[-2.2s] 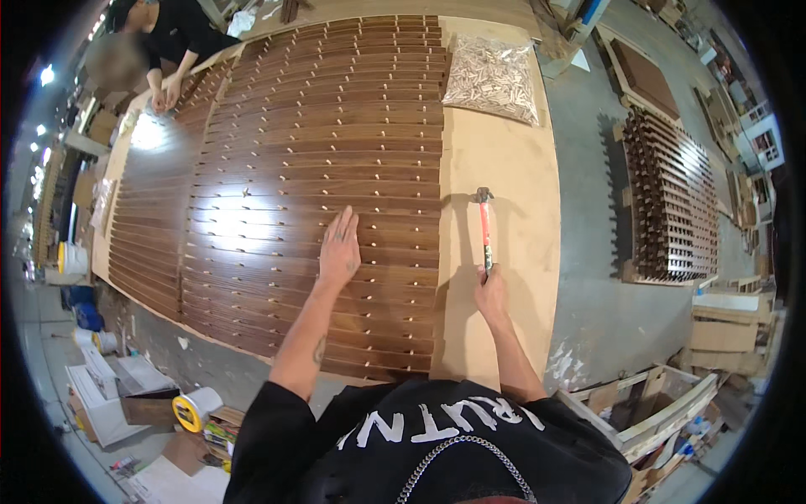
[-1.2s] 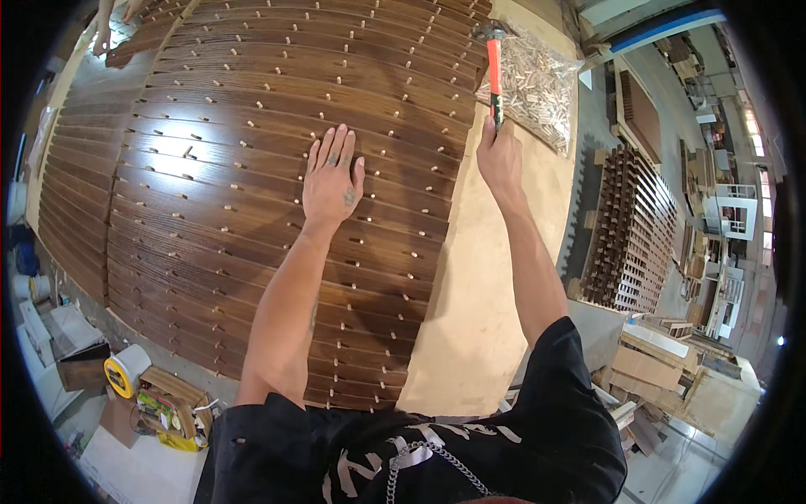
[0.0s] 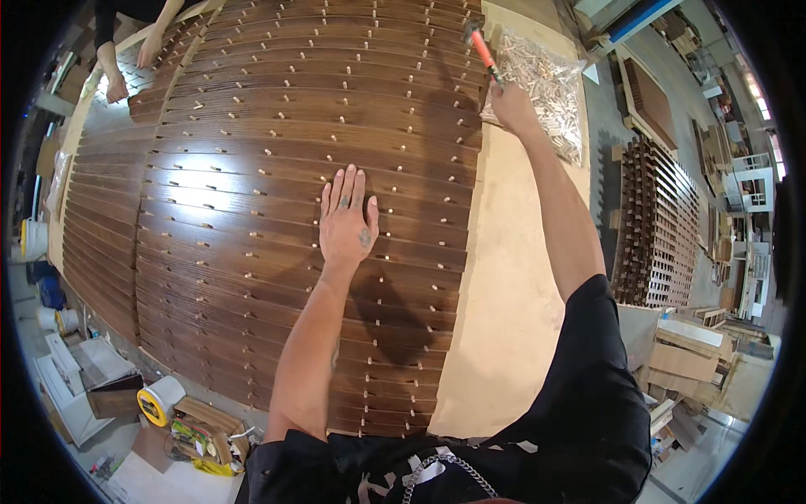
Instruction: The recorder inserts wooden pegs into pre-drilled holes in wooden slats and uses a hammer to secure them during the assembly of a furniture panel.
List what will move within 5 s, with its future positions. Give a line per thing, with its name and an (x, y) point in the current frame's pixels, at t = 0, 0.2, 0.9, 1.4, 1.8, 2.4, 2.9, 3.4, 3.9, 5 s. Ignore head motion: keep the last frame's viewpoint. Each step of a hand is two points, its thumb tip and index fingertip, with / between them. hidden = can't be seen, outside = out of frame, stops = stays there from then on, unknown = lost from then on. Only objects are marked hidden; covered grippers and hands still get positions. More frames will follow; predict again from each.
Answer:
claw hammer with orange handle: (484, 53) (514, 25) (511, 7) (492, 29) (479, 24) outside outside outside outside (444, 13)
right hand: (492, 80)/(504, 94) (503, 69)/(515, 81) (504, 37)/(510, 53) (494, 57)/(505, 69) (487, 48)/(498, 61) (488, 14)/(498, 28) (492, 9)/(500, 25) (484, 3)/(493, 21) (449, 2)/(462, 14) (454, 30)/(469, 43)

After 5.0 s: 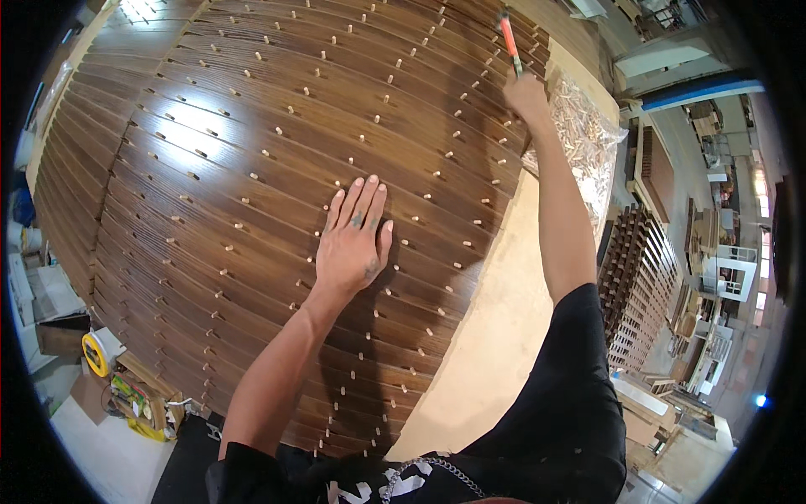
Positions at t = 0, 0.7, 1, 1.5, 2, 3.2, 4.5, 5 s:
claw hammer with orange handle: (510, 39) (534, 28) (522, 50) (538, 56) (538, 79) (506, 113) (476, 194) (505, 219)
right hand: (515, 62)/(523, 79) (524, 60)/(530, 79) (520, 80)/(525, 99) (523, 95)/(525, 116) (515, 121)/(518, 142) (497, 162)/(505, 176) (476, 246)/(486, 255) (477, 286)/(485, 290)

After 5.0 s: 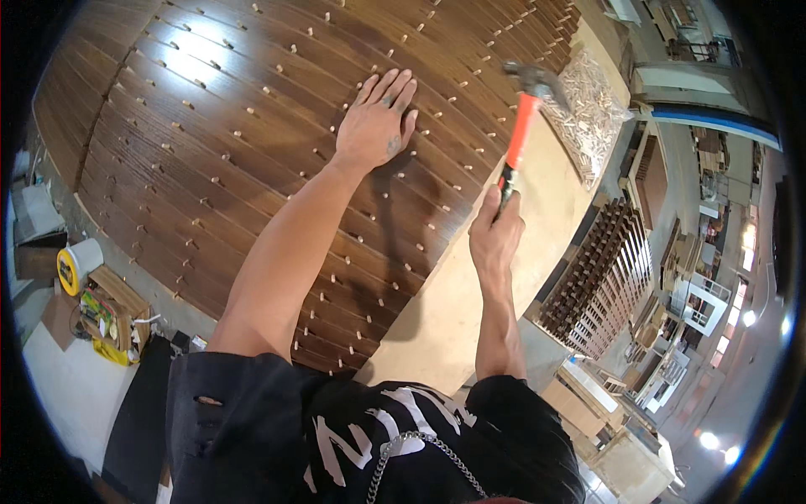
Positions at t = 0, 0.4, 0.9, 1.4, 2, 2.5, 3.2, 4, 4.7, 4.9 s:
claw hammer with orange handle: (520, 134) (508, 153) (461, 175) (439, 202) (458, 239) (450, 285) (433, 306) (404, 291) (386, 318) (362, 311)
right hand: (486, 188)/(491, 197) (468, 207)/(474, 218) (448, 230)/(457, 241) (435, 256)/(443, 261) (429, 290)/(438, 292) (417, 316)/(427, 313) (409, 339)/(417, 329) (386, 320)/(400, 317) (371, 346)/(384, 341) (370, 343)/(384, 339)

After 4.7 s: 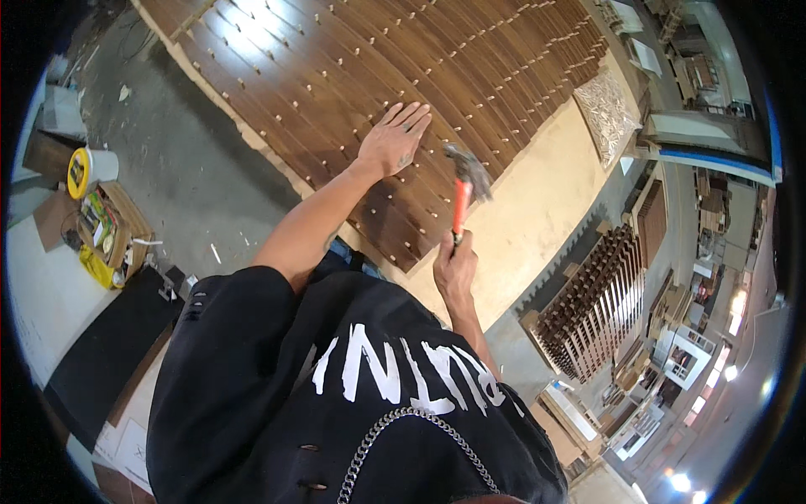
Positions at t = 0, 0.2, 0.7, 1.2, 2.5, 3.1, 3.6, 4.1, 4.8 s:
claw hammer with orange handle: (461, 204) (434, 202) (421, 219) (428, 252) (320, 252) (328, 225) (344, 179) (382, 160) (360, 199)
left hand: (415, 137)/(426, 114) (410, 138)/(425, 115) (407, 135)/(425, 116) (412, 135)/(429, 117) (305, 172)/(326, 140) (314, 176)/(331, 143) unknown
right hand: (441, 230)/(451, 232) (435, 235)/(446, 237) (423, 253)/(434, 255) (417, 277)/(426, 279) (298, 268)/(303, 278) (294, 241)/(303, 254) (326, 209)/(334, 224) (341, 181)/(347, 200) (330, 221)/(337, 233)

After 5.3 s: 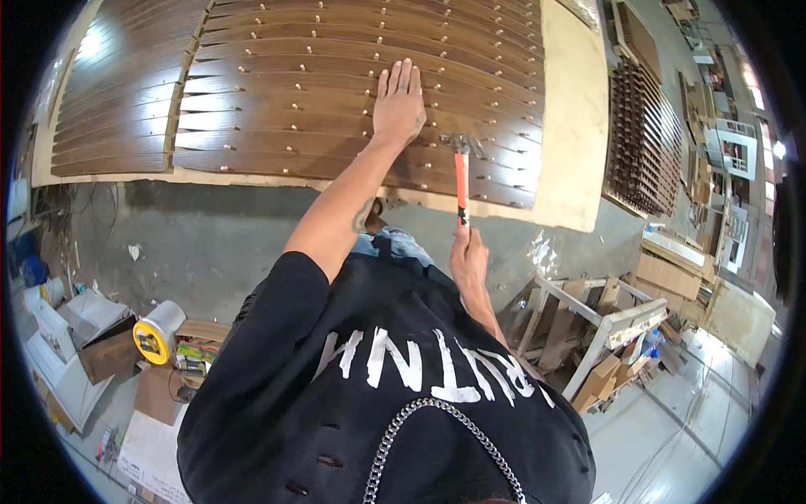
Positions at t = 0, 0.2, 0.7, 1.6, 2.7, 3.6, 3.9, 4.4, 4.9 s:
claw hammer with orange handle: (462, 180) (470, 170) (457, 142) (486, 77) (496, 31) (488, 16) (470, 11) outside outside
left hand: (417, 93)/(412, 68) (415, 88)/(408, 65) (415, 87)/(403, 62) (416, 87)/(403, 63) (423, 43)/(417, 16) (431, 19)/outside (430, 18)/(421, 0) outside outside
right hand: (460, 230)/(462, 235) (464, 212)/(471, 215) (469, 185)/(478, 193) (478, 124)/(483, 140) (487, 70)/(491, 90) (485, 47)/(489, 62) (480, 40)/(488, 56) (485, 22)/(489, 40) outside/(492, 14)

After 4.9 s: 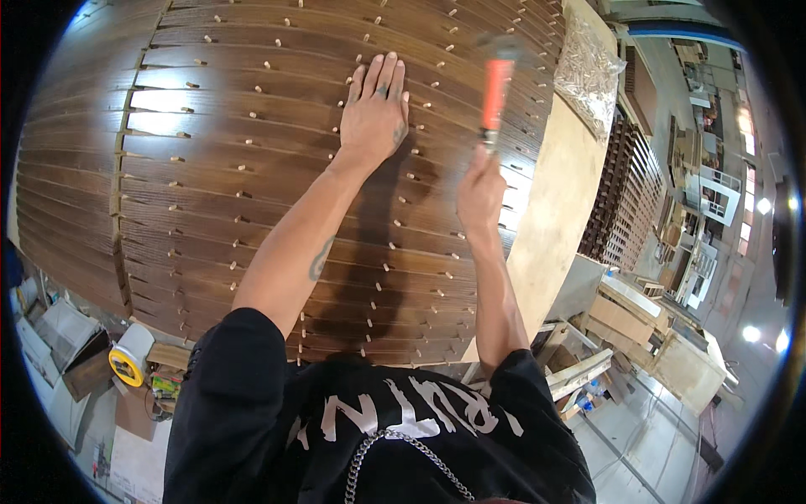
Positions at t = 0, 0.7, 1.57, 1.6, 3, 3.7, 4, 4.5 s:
claw hammer with orange handle: (495, 96) (492, 67) (489, 21) (477, 25) (487, 13) outside outside outside
left hand: (405, 94)/(398, 62) (424, 37)/(422, 10) stops
right hand: (479, 149)/(475, 165) (482, 120)/(482, 141) (486, 62)/(489, 83) (487, 63)/(490, 83) (488, 46)/(489, 69) (513, 8)/(507, 31) (509, 2)/(507, 23) outside

